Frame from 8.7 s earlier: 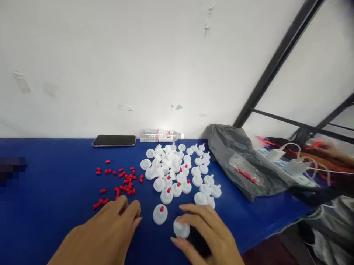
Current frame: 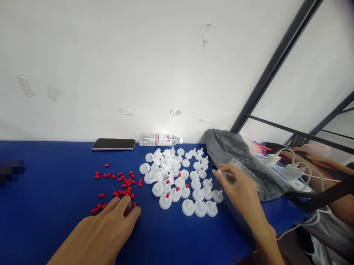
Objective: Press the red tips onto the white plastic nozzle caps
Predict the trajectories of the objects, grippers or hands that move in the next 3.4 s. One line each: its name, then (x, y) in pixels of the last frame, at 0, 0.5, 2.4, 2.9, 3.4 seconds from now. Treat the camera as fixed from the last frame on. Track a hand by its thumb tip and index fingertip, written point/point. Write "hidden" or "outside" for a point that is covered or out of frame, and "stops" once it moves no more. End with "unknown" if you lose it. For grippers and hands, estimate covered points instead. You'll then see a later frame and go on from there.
white plastic nozzle cap: (220, 174) (214, 181) stops
white plastic nozzle cap: (180, 183) (180, 183) hidden (223, 168) (209, 174)

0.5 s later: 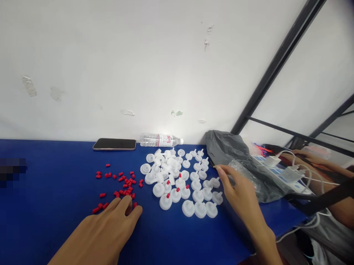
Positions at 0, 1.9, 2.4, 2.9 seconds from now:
white plastic nozzle cap: (180, 183) hidden (224, 169) (210, 175)

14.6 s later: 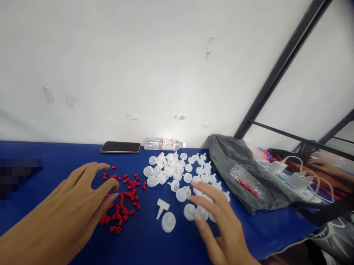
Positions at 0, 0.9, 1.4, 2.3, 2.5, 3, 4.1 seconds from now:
right hand: (200, 214)/(190, 201) (197, 147)/(197, 145) (194, 146)/(192, 145) unknown

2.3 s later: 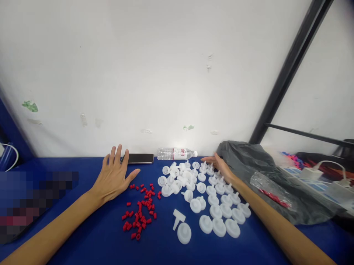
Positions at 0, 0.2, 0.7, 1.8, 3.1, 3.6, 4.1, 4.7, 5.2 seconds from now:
white plastic nozzle cap: hidden hidden hidden hidden (207, 159) (180, 189) (174, 194) (176, 193) (171, 210)
small red tip: hidden hidden hidden hidden hidden (173, 199) hidden hidden (173, 223)
left hand: (137, 169)/(127, 151) (140, 172)/(129, 152) (130, 167)/(129, 159) (137, 178)/(136, 174) (140, 164)/(138, 162) (170, 199)/(176, 201) (165, 198)/(173, 196) (173, 204)/(175, 203) (180, 236)/(184, 222)

